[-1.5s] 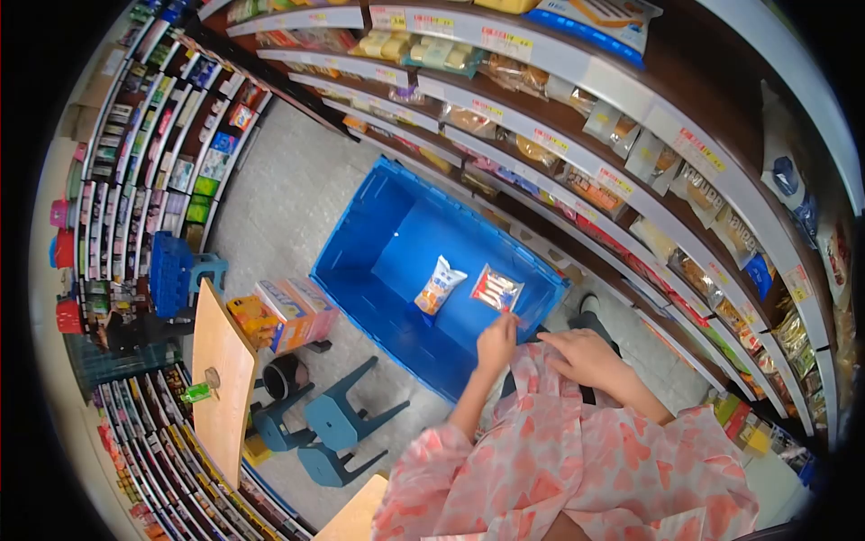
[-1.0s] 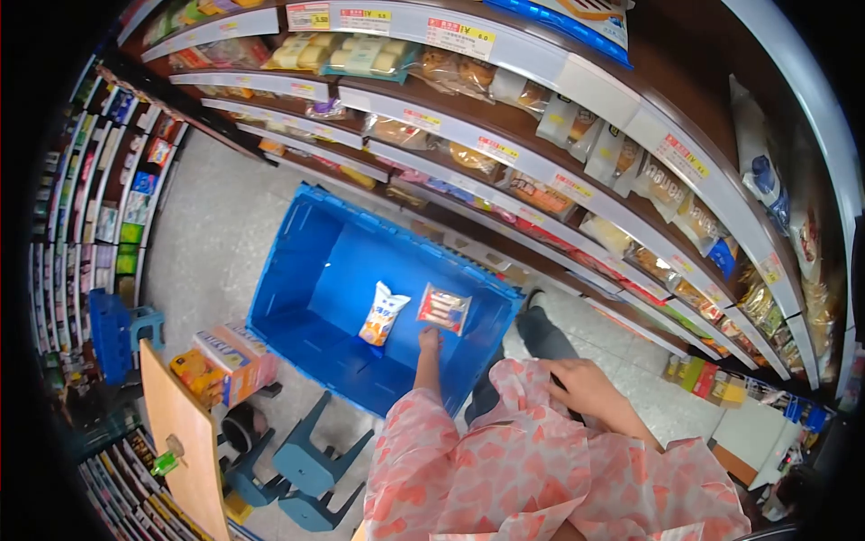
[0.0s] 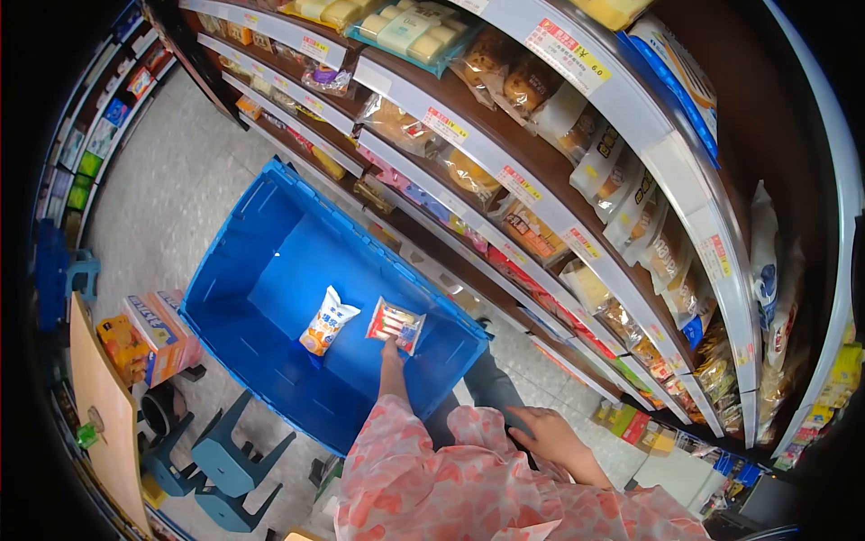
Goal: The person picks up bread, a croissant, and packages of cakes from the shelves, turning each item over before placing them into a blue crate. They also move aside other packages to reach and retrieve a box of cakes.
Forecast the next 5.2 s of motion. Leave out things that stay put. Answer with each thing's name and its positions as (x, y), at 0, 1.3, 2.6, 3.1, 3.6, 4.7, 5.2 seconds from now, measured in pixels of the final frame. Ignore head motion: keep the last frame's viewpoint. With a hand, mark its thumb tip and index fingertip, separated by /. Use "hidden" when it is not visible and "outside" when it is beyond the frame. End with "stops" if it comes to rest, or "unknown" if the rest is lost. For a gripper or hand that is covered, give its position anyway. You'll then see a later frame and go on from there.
red and clear packet of bread sticks: (395, 325) (384, 325) (762, 257) (771, 228) (790, 259) (759, 249) (736, 219)
left hand: (395, 331)/(397, 335) (387, 325)/(381, 324) (775, 285)/(753, 246) (786, 251)/(769, 235) (818, 280)/(804, 248) (779, 270)/(781, 246) (763, 249)/(761, 204)
right hand: (514, 433)/(512, 408) (506, 437)/(501, 413) (586, 420)/(585, 393) (617, 408)/(615, 385) (629, 402)/(628, 379) stops

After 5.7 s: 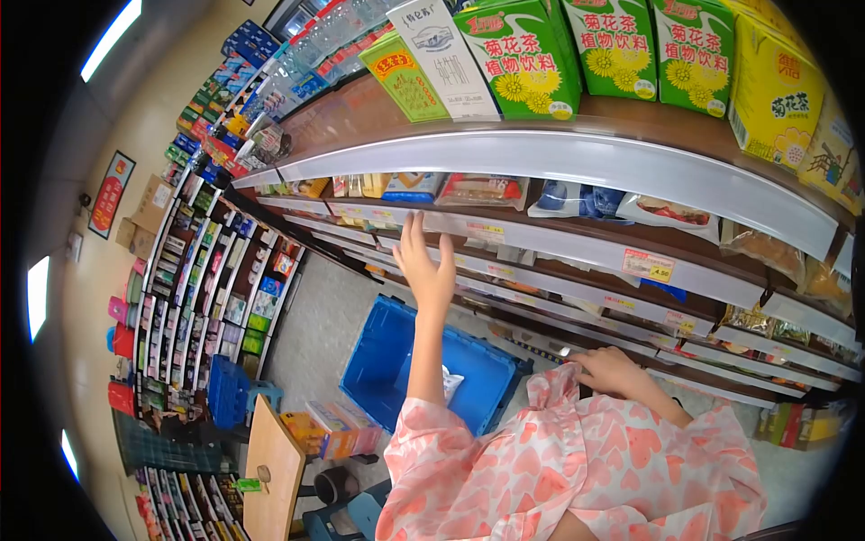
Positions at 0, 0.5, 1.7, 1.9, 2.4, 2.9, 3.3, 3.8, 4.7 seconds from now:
white, orange and blue croissant packet: (449, 385) (449, 385) (436, 383) (437, 381) (454, 392) (468, 407) (461, 394) (433, 372) (600, 361)
left hand: (446, 237)/(419, 214) (435, 367)/(418, 360) (449, 395)/(433, 384) (448, 392)/(432, 382) (461, 403)/(446, 394) (472, 416)/(464, 401) (469, 405)/(454, 398) (442, 379)/(439, 375) (591, 375)/(595, 357)
right hand: (580, 376)/(573, 359) (554, 392)/(550, 375) (501, 422)/(508, 407) (502, 421)/(507, 407) (501, 423)/(510, 409) (508, 427)/(518, 412) (507, 430)/(512, 414) (497, 417)/(501, 393) (598, 413)/(629, 367)

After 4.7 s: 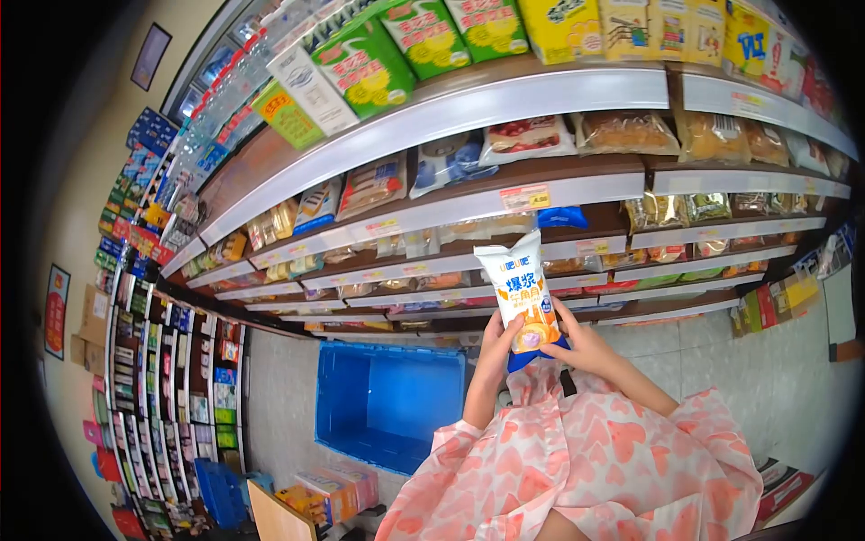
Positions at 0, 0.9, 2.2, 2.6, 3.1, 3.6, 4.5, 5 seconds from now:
white, orange and blue croissant packet: (522, 299) (620, 231) (598, 220) (595, 218) (600, 211) stops
left hand: (520, 315)/(519, 302) (563, 347)/(556, 319) (567, 365)/(566, 342) (572, 372)/(571, 350) (570, 394)/(568, 375) (494, 464)/(488, 447) (431, 518)/(425, 504) (382, 496)/(380, 485)
right hand: (545, 349)/(555, 298) (627, 256)/(642, 223) (595, 232)/(599, 201) (596, 233)/(598, 201) (574, 306)/(568, 277) (516, 431)/(504, 411) (442, 499)/(430, 485) (421, 485)/(415, 471)

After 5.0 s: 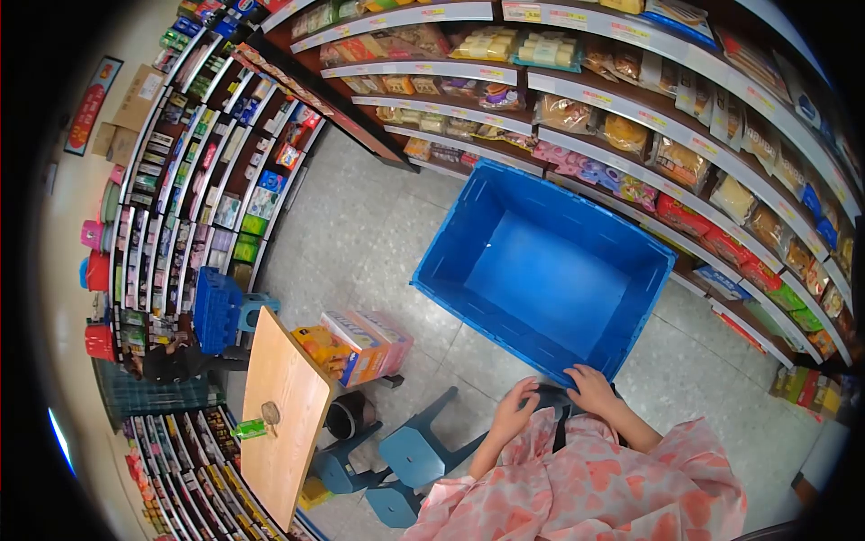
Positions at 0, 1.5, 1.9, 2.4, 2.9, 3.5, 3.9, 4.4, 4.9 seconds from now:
left hand: (536, 398)/(534, 379) (315, 284)/(318, 273) (328, 251)/(337, 241) (332, 200)/(341, 191) (367, 172)/(377, 166) (413, 117)/(421, 103) (442, 116)/(446, 99) (441, 115)/(439, 102) (441, 115)/(438, 101)
right hand: (569, 392)/(567, 370) (393, 266)/(401, 242) (400, 244)/(415, 226) (373, 220)/(388, 207) (411, 169)/(425, 156) (504, 98)/(518, 97) (504, 93)/(516, 97) (506, 99)/(524, 97) (423, 93)/(420, 72)

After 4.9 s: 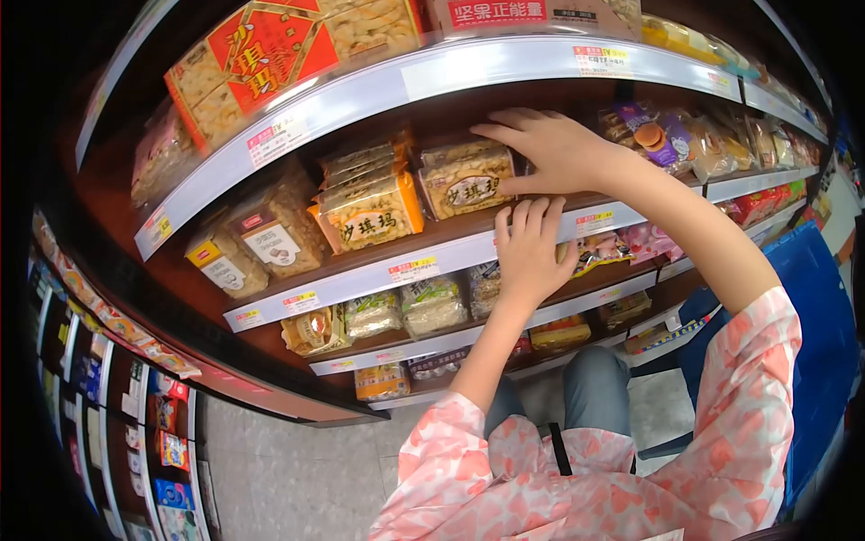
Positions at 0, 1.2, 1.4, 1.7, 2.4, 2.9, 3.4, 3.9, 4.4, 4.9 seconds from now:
clear sachima cake pack with maroon edges: (469, 185) (460, 169) (460, 172) (459, 174) (464, 183) (468, 185) (468, 185) (469, 186) (467, 192) (467, 194)
right hand: (508, 189)/(481, 126) (476, 180)/(445, 129) (476, 189)/(458, 135) (467, 187)/(456, 134) (469, 197)/(456, 139) (434, 147)/(447, 149) (463, 123)/(470, 114) (473, 172)/(467, 139) (463, 194)/(447, 144) (422, 139)/(427, 132)

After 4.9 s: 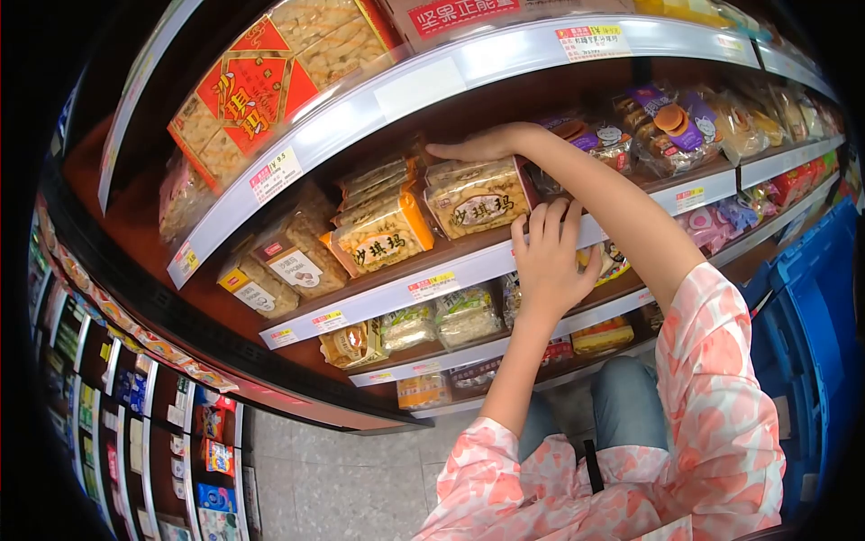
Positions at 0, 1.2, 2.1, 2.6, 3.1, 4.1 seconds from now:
purple and clear bag of round cakes: (584, 146) (578, 163) (581, 150) (581, 150) (569, 159) (575, 150)
right hand: (423, 154)/(435, 144) (531, 158)/(539, 125) (620, 118)/(622, 94) (611, 112)/(617, 85) (601, 192)/(562, 133) (624, 30)/outside

